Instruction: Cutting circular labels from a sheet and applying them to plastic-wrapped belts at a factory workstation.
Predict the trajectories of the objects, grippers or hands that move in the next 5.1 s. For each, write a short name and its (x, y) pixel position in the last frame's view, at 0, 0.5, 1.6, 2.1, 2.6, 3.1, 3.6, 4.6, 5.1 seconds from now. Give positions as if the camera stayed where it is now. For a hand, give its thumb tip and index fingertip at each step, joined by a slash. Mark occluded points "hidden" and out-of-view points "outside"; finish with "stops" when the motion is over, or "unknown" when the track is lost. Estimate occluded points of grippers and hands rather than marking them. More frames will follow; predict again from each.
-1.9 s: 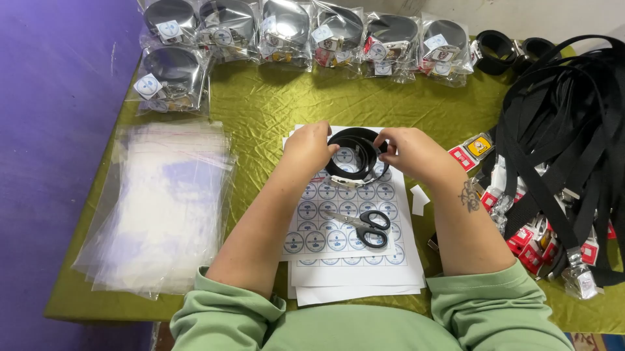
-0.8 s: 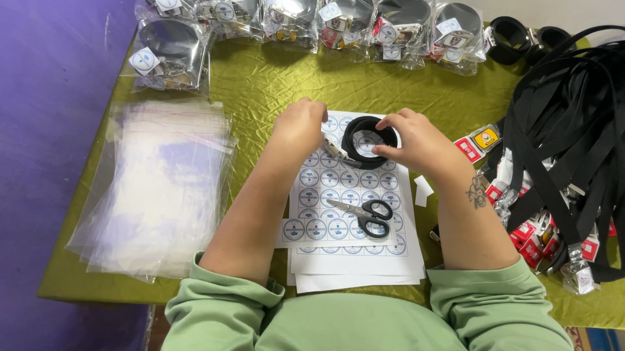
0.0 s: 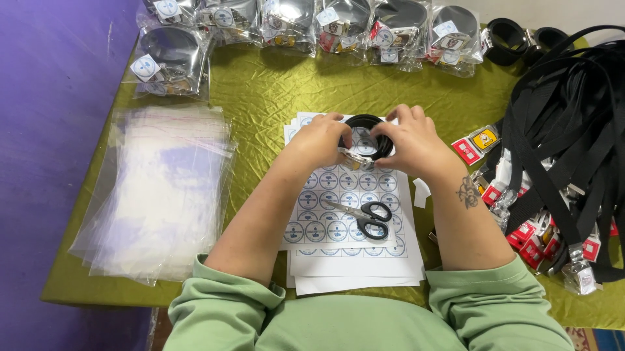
coiled black belt with yellow buckle and red tag: (363, 142) (361, 143) (345, 172) (369, 171) (374, 162) (390, 148) (411, 138) (406, 140) (404, 140)
clear plastic bag: hidden hidden hidden hidden (158, 194) (136, 152) (287, 127) (290, 130) (293, 130)
left hand: (341, 160)/(345, 149) (343, 154)/(344, 144) (349, 157)/(342, 154) (367, 178)/(353, 152) (187, 167)/(150, 152) (177, 149)/(163, 109) (329, 174)/(332, 141) (323, 141)/(329, 128) (315, 150)/(322, 135)
right hand: (375, 164)/(376, 138) (369, 173)/(371, 144) (360, 191)/(364, 158) (374, 187)/(376, 162) (383, 176)/(390, 152) (395, 164)/(403, 143) (411, 150)/(412, 140) (406, 149)/(406, 138) (403, 151)/(404, 140)

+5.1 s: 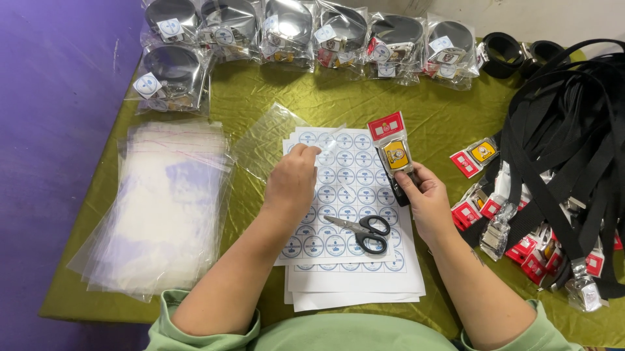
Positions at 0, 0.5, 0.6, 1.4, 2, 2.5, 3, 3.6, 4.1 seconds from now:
coiled black belt with yellow buckle and red tag: (395, 158) (399, 158) (398, 157) (368, 181) (378, 180) (372, 180) (380, 180) (374, 176) (360, 181)
clear plastic bag: (286, 148) (299, 127) (301, 124) (347, 136) (332, 124) (334, 124) (352, 139) (347, 133) (332, 143)
left hand: (308, 168)/(316, 153) (313, 167)/(328, 146) (315, 162)/(325, 147) (325, 163)/(336, 135) (329, 168)/(358, 144) (343, 176)/(337, 137) (358, 179)/(372, 156) (302, 147)/(341, 139) (349, 167)/(354, 164)
right hand: (395, 169)/(396, 158) (399, 170)/(399, 158) (399, 170)/(399, 158) (374, 193)/(373, 176) (383, 188)/(391, 162) (380, 188)/(391, 162) (382, 183)/(396, 161) (383, 187)/(383, 162) (360, 206)/(411, 158)

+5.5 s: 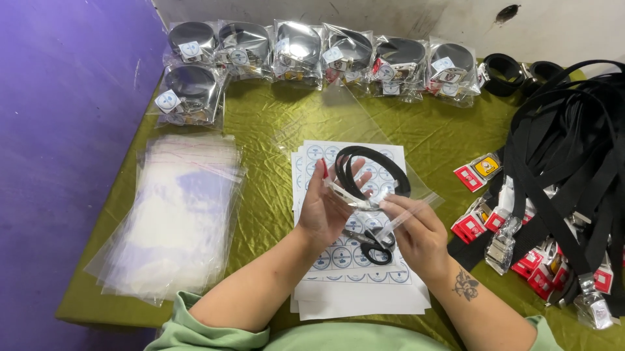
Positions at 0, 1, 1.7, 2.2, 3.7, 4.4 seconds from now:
coiled black belt with yellow buckle and red tag: (369, 178) (373, 166) (355, 168) (362, 170) (355, 174) (351, 167)
clear plastic bag: (356, 161) (378, 164) (377, 176) (385, 182) (379, 197) (377, 183)
left hand: (318, 162)/(351, 158) (316, 167)/(365, 161) (323, 168)/(345, 150) (337, 176)/(363, 164) (313, 163)/(352, 163) (307, 159)/(340, 163)
right hand: (386, 212)/(381, 204) (377, 214)/(380, 196) (377, 217)/(388, 194) (387, 212)/(405, 179) (396, 202)/(391, 181) (372, 201)/(374, 161)

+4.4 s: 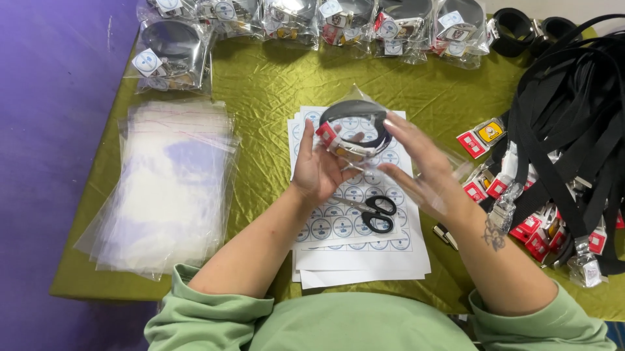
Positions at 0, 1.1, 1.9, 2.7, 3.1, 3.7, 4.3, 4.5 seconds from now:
coiled black belt with yellow buckle and red tag: (353, 132) (353, 106) stops
clear plastic bag: (381, 148) (380, 117) stops
black-handled scissors: (368, 210) (368, 210) (371, 208) (426, 157) (447, 162) (483, 144) (481, 144) (466, 153)
strip of round blue labels: (341, 226) (341, 226) (341, 226) (353, 191) (351, 186) (380, 155) (380, 132) (361, 145)
left hand: (307, 122)/(341, 127) (339, 170)/(347, 161) (326, 197)/(320, 187) (341, 202)/(332, 182) (342, 183)/(347, 178) (335, 171)/(336, 154) (321, 123)/(315, 114) (388, 167)/(388, 163)
right hand: (378, 167)/(382, 123) (389, 197)/(368, 183) (389, 219)/(389, 210) (418, 178)/(420, 163) (422, 175)/(436, 163) (452, 155)/(467, 153) (448, 157)/(461, 155) (432, 164)/(444, 161)

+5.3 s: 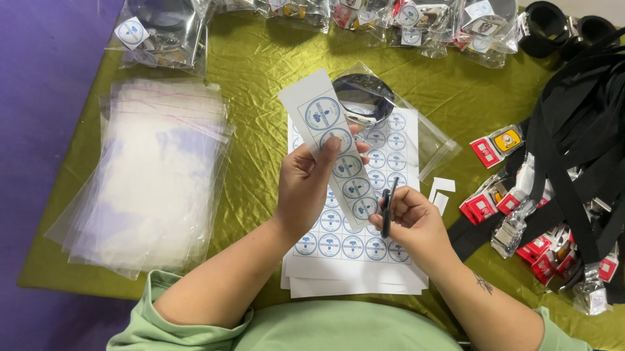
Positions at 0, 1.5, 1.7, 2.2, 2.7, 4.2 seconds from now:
black-handled scissors: (389, 207) (383, 225) (376, 224) (376, 221) (378, 221) (376, 213)
strip of round blue labels: (337, 154) (315, 153) (320, 160) (326, 173) stops
left hand: (338, 139)/(357, 130) (352, 160)/(358, 152) (354, 167)/(353, 152) (363, 184)/(359, 167) (370, 186)/(363, 172) (369, 182)/(358, 169)
right hand: (369, 220)/(382, 206) (362, 244)/(369, 223) (371, 259)/(354, 222) (367, 242)/(356, 218) (367, 241)/(361, 221) (361, 231)/(358, 225)

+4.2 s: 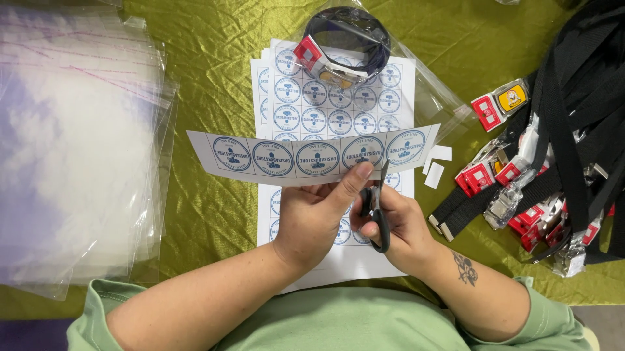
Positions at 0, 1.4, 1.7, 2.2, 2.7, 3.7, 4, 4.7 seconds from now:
left hand: (373, 169)/(354, 145) (368, 172)/(352, 140) (366, 173)/(349, 140) (363, 175)/(347, 140) (365, 183)/(351, 151) (370, 184)/(351, 151) (370, 184)/(349, 150) (376, 184)/(351, 149)
right hand: (361, 229)/(353, 214) (358, 223)/(357, 216) (358, 224)/(359, 217) (360, 222)/(360, 218) (364, 221)/(363, 215) (365, 221)/(361, 214) (365, 217)/(362, 214) (367, 214)/(364, 212)

